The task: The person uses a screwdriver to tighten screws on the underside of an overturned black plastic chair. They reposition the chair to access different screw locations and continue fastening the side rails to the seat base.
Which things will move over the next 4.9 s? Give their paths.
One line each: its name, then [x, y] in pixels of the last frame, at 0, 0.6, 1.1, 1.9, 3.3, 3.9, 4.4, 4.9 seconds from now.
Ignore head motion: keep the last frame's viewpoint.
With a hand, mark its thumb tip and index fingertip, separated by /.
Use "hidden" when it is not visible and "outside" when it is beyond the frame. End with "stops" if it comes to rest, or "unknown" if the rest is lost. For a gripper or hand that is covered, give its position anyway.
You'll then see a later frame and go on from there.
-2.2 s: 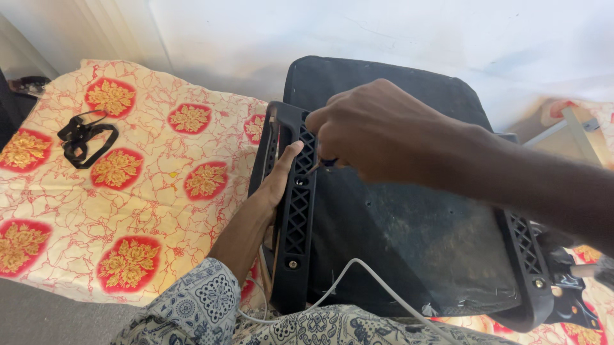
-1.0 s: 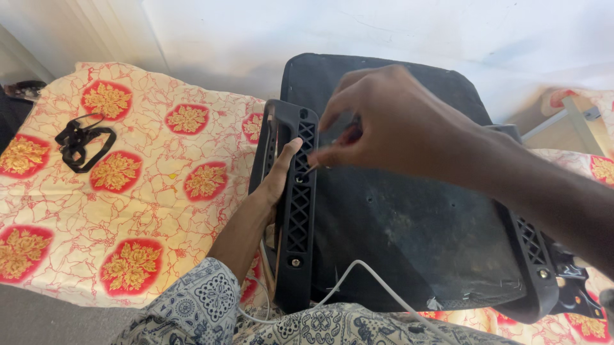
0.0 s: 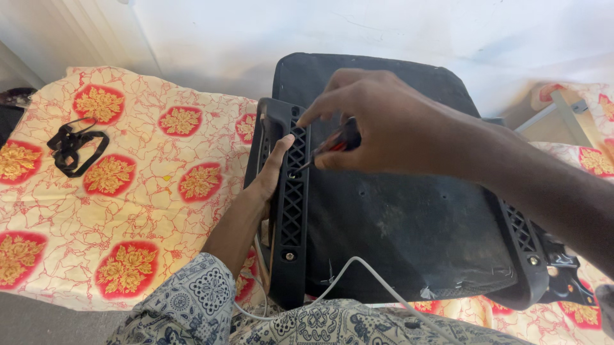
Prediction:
red and black screwdriver: [332, 146] [326, 144] [327, 144] [313, 146] [308, 133] [307, 139] [338, 166] [326, 146]
left hand: [289, 139]/[308, 165] [289, 137]/[307, 169] [292, 135]/[308, 170] [292, 136]/[307, 171] [303, 158]/[312, 136] [314, 161]/[302, 143] [269, 136]/[303, 163] [293, 134]/[307, 156]
right hand: [318, 156]/[308, 128] [316, 140]/[338, 139] [335, 150]/[309, 130] [322, 133]/[323, 132] [316, 116]/[305, 99] [294, 128]/[311, 109] [332, 164]/[347, 159] [339, 147]/[341, 149]

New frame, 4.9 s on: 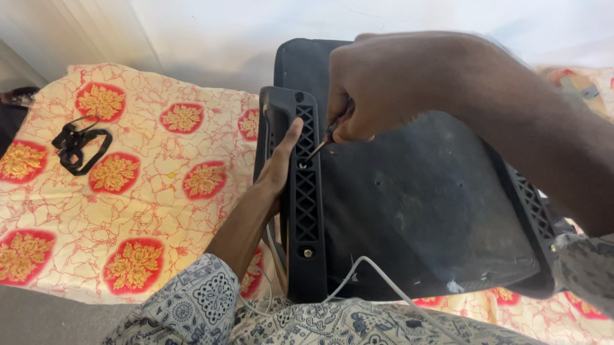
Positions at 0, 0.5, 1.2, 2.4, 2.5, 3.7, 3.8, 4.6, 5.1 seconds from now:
red and black screwdriver: [333, 131] [341, 119] [352, 129] [353, 119] [362, 128] [358, 159] [360, 161] [358, 116] [352, 117]
left hand: [296, 123]/[311, 147] [304, 126]/[312, 156] [300, 129]/[301, 153] [300, 128]/[302, 158] [300, 128]/[302, 160] [299, 126]/[311, 154] [300, 125]/[310, 156] [299, 127]/[309, 155] [297, 127]/[298, 149]
right hand: [346, 132]/[348, 135] [341, 101]/[368, 81] [365, 107]/[365, 82] [357, 100]/[383, 81] [383, 99]/[412, 95] [352, 110]/[376, 119] [361, 120]/[391, 152] [382, 79]/[398, 94] [362, 88]/[369, 62]

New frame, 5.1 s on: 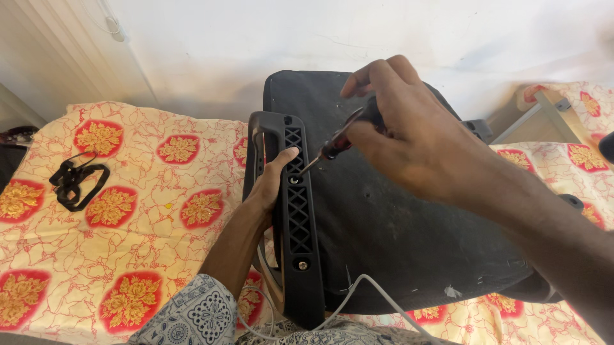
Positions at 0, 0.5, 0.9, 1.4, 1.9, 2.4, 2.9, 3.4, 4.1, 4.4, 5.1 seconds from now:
red and black screwdriver: [341, 141] [344, 145] [347, 177] [343, 149] [299, 159] [296, 162] [309, 163] [344, 137] [346, 132] [346, 130] [329, 124]
left hand: [292, 151]/[294, 172] [294, 149]/[300, 172] [294, 147]/[306, 174] [294, 150]/[308, 171] [293, 151]/[308, 172] [289, 157]/[305, 178] [292, 161]/[307, 180] [290, 156]/[301, 183] [298, 150]/[303, 179] [297, 147]/[300, 171] [293, 148]/[297, 172]
right hand: [348, 115]/[353, 92] [360, 112]/[375, 109] [333, 141]/[357, 124] [322, 179]/[342, 183] [293, 180]/[306, 180] [292, 186]/[311, 188] [299, 182]/[315, 182] [356, 129]/[368, 98] [353, 124]/[370, 87] [356, 120]/[375, 82] [332, 99]/[343, 89]

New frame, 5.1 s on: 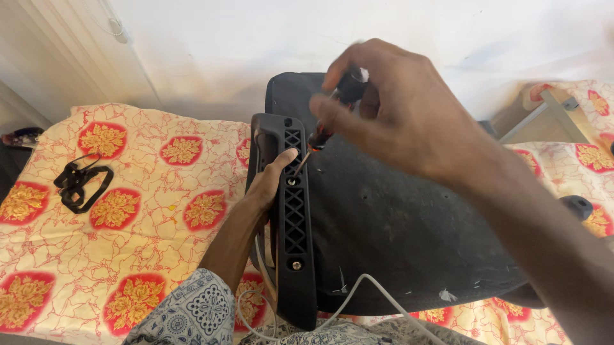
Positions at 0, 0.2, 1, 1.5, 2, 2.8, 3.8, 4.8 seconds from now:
red and black screwdriver: [325, 129] [322, 127] [313, 125] [316, 119] [313, 118] [306, 117] [302, 115] [302, 111]
right hand: [328, 105]/[339, 94] [325, 86]/[335, 81] [318, 95]/[308, 75] [312, 92]/[323, 66] [305, 101]/[322, 67] [284, 101]/[288, 100] [304, 86]/[308, 81] [329, 86]/[284, 93]

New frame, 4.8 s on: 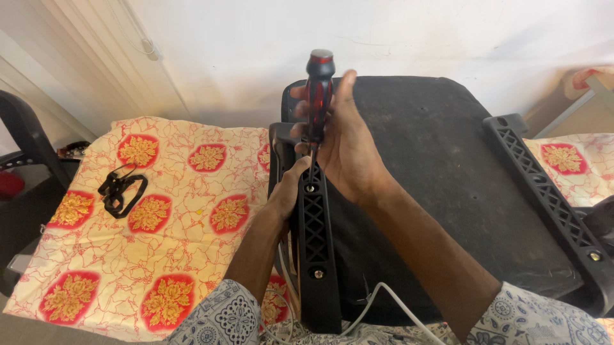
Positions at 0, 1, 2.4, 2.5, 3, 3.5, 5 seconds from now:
red and black screwdriver: [317, 117] [306, 116] [340, 173] [341, 173] [336, 170] [341, 171] [343, 180]
black plastic armrest with lattice rail: [311, 214] [310, 213] [319, 206] [320, 206] [319, 205] [316, 208] [308, 220]
left hand: [307, 156]/[317, 180] [306, 155]/[316, 179] [307, 156]/[309, 177] [308, 158]/[310, 177] [311, 157]/[312, 173] [307, 154]/[323, 176] [308, 167]/[325, 190]
right hand: [343, 90]/[298, 100] [325, 100]/[304, 107] [318, 180]/[334, 179] [319, 181]/[333, 179] [320, 182]/[328, 176] [314, 189]/[342, 189] [324, 197]/[331, 189]

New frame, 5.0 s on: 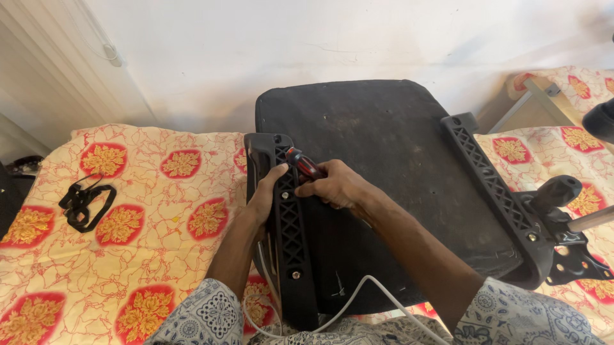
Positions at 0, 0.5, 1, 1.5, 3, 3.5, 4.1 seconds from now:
red and black screwdriver: [318, 177] [321, 177] [312, 181] [310, 188] [308, 183] [308, 184] [326, 191]
left hand: [284, 166]/[301, 188] [277, 166]/[301, 185] [277, 185]/[288, 193] [275, 188]/[287, 190] [274, 181]/[287, 186] [275, 184]/[287, 187] [277, 176]/[286, 188]
right hand: [300, 194]/[307, 187] [299, 198]/[308, 198] [292, 200]/[300, 194] [282, 196]/[301, 193] [274, 195]/[300, 196] [274, 195]/[302, 194] [314, 187]/[331, 181]

